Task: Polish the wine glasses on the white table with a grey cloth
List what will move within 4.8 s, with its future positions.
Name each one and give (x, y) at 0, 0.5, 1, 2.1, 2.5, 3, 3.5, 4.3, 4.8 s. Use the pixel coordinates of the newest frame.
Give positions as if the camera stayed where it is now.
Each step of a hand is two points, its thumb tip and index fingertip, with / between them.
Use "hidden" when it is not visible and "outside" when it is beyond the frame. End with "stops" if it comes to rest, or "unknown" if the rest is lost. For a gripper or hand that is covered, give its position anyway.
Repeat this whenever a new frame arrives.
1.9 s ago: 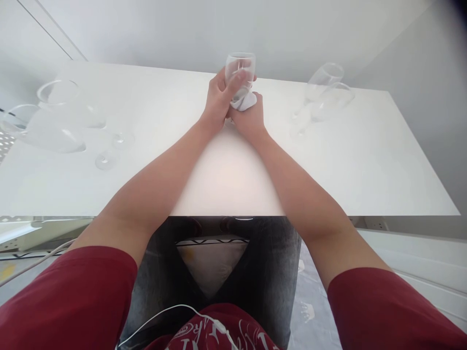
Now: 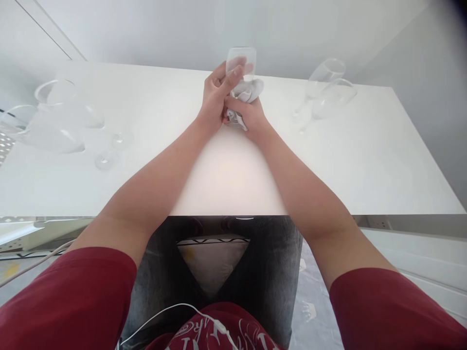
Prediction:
grey cloth: (244, 98) (257, 88) (275, 75) (267, 84) (246, 95) (247, 99) (248, 105) (312, 146) (326, 144)
clear wine glass: (239, 76) (230, 64) (232, 64) (236, 63) (237, 65) (239, 70) (244, 77) (330, 119) (353, 119)
left hand: (242, 64)/(249, 63) (237, 67)/(222, 35) (221, 54)/(220, 40) (240, 71)/(233, 39) (224, 46)/(243, 56) (247, 79)/(245, 54) (251, 85)/(252, 60) (250, 74)/(223, 100) (261, 108)/(231, 112)
right hand: (222, 93)/(229, 99) (264, 58)/(252, 76) (259, 54)/(250, 80) (267, 64)/(254, 84) (232, 76)/(228, 98) (224, 103)/(231, 108) (235, 105)/(237, 111) (298, 146)/(301, 149) (314, 144)/(317, 147)

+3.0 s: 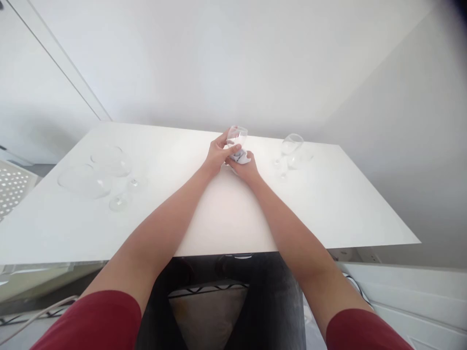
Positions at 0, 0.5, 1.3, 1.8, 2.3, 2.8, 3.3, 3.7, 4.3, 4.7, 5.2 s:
grey cloth: (241, 156) (241, 158) (292, 189) (303, 187) (309, 179) (306, 174) (305, 175) (303, 174) (299, 190) (294, 200) (293, 202)
clear wine glass: (236, 144) (240, 147) (299, 173) (314, 173) (317, 164) (317, 162) (306, 163) stops
clear wine glass: (89, 184) (89, 184) (89, 184) (89, 184) (89, 184) (89, 184) (89, 184) (89, 184) (89, 184) (89, 184) (106, 203)
left hand: (241, 146)/(239, 130) (244, 150)/(244, 134) (243, 145)/(224, 156) (252, 165)/(230, 164) (252, 166)/(232, 165) (253, 167)/(232, 165) (253, 164)/(232, 170) (236, 171)/(216, 182) (183, 231)/(166, 252) (147, 236)/(152, 253) (55, 222)/(93, 209)
right hand: (224, 157)/(229, 160) (231, 157)/(233, 161) (282, 188)/(285, 190) (294, 187)/(297, 189) (300, 182)/(303, 184) (296, 176)/(301, 175) (293, 175)/(302, 177) (291, 176)/(301, 177) (296, 192)/(299, 191) (294, 203)/(293, 205) (293, 204)/(293, 206)

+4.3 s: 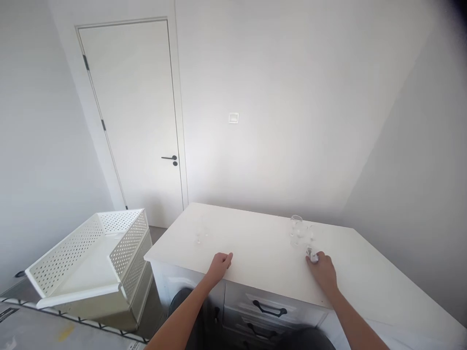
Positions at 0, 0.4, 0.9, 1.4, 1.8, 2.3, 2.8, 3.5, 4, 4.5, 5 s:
grey cloth: (312, 256) (308, 263) (308, 264) (308, 264) (305, 262) (306, 265) (306, 260) (282, 234) (268, 221) (265, 216) (265, 220)
clear wine glass: (197, 236) (197, 236) (199, 237) (201, 234) (233, 238) (265, 227) (267, 224) (255, 218) (255, 219) (255, 218) (259, 217)
left hand: (235, 252)/(224, 267) (225, 245)/(220, 261) (188, 238)/(194, 239) (195, 233)/(202, 238) (227, 229)/(237, 236) (266, 216)/(270, 221) (264, 216)/(267, 219) (257, 213)/(256, 212) (259, 213)/(257, 212) (259, 213)/(257, 212) (263, 215)/(263, 213)
right hand: (309, 257)/(314, 258) (308, 265)/(309, 268) (308, 266)/(310, 269) (309, 265)/(310, 269) (308, 267)/(308, 266) (309, 265)/(308, 266) (306, 261)/(307, 264) unknown

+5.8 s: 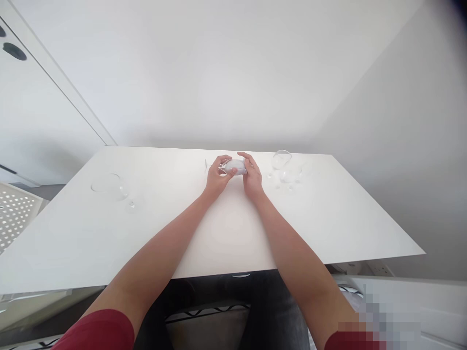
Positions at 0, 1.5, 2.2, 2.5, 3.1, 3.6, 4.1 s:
grey cloth: (235, 167) (238, 164) (235, 164) (237, 164) (239, 163) (238, 163) (254, 163)
clear wine glass: (228, 167) (231, 163) (229, 165) (230, 165) (232, 164) (231, 164) (247, 164)
left hand: (237, 167)/(233, 160) (236, 166)/(232, 156) (230, 160)/(228, 164) (232, 162)/(228, 162) (231, 161)/(229, 165) (237, 165)/(230, 157) (230, 160)/(235, 169)
right hand: (247, 158)/(238, 156) (248, 157)/(241, 155) (245, 159)/(239, 158) (248, 158)/(241, 158) (250, 158)/(243, 158) (245, 160)/(243, 155) (262, 155)/(259, 160)

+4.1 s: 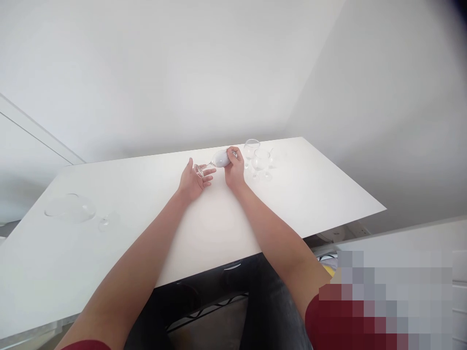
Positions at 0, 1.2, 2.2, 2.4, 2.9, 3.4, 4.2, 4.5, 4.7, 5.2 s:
grey cloth: (224, 157) (219, 151) (210, 157) (209, 155) (216, 160) (211, 160) (209, 159) (209, 162) (207, 168) (206, 173)
clear wine glass: (218, 160) (212, 157) (206, 163) (205, 161) (213, 166) (206, 160) (203, 157) (197, 158) (197, 161) (194, 161)
left hand: (200, 159)/(208, 167) (205, 166)/(205, 163) (215, 172)/(209, 182) (212, 167)/(210, 179) (212, 168)/(208, 185) (214, 168)/(213, 181) (210, 163)/(211, 173) (212, 166)/(198, 158) (206, 163)/(196, 152) (190, 158)/(201, 156)
right hand: (229, 149)/(229, 154) (232, 151)/(228, 150) (222, 148)/(214, 157) (213, 155)/(208, 156) (225, 148)/(217, 159) (208, 156)/(208, 162) (208, 156)/(207, 157) (206, 156)/(204, 164) (205, 158)/(201, 166) (201, 164)/(198, 170)

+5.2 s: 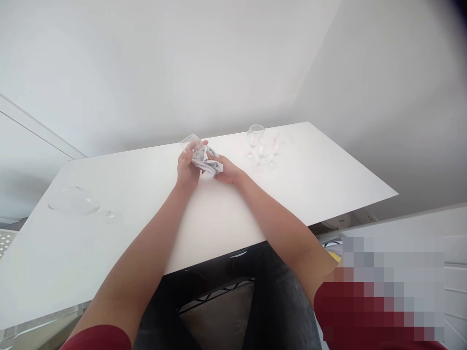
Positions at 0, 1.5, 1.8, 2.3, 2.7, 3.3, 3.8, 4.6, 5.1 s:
grey cloth: (207, 162) (217, 145) (208, 159) (214, 155) (217, 161) (211, 158) (208, 169) (227, 205) (246, 212)
clear wine glass: (193, 150) (184, 151) (190, 149) (195, 151) (196, 150) (192, 148) (189, 147) (218, 168) (237, 175)
left hand: (189, 146)/(201, 144) (181, 145)/(180, 144) (195, 148)/(183, 141) (193, 146)/(195, 146) (196, 151)/(194, 139) (186, 145)/(193, 137) (182, 147)/(190, 136) (217, 173)/(220, 152) (220, 183)/(228, 153)
right hand: (201, 153)/(198, 160) (213, 148)/(215, 145) (209, 147)/(208, 146) (211, 147)/(217, 150) (211, 150)/(216, 156) (210, 150)/(215, 157) (205, 156)/(208, 161) (223, 199)/(214, 188) (243, 204)/(231, 198)

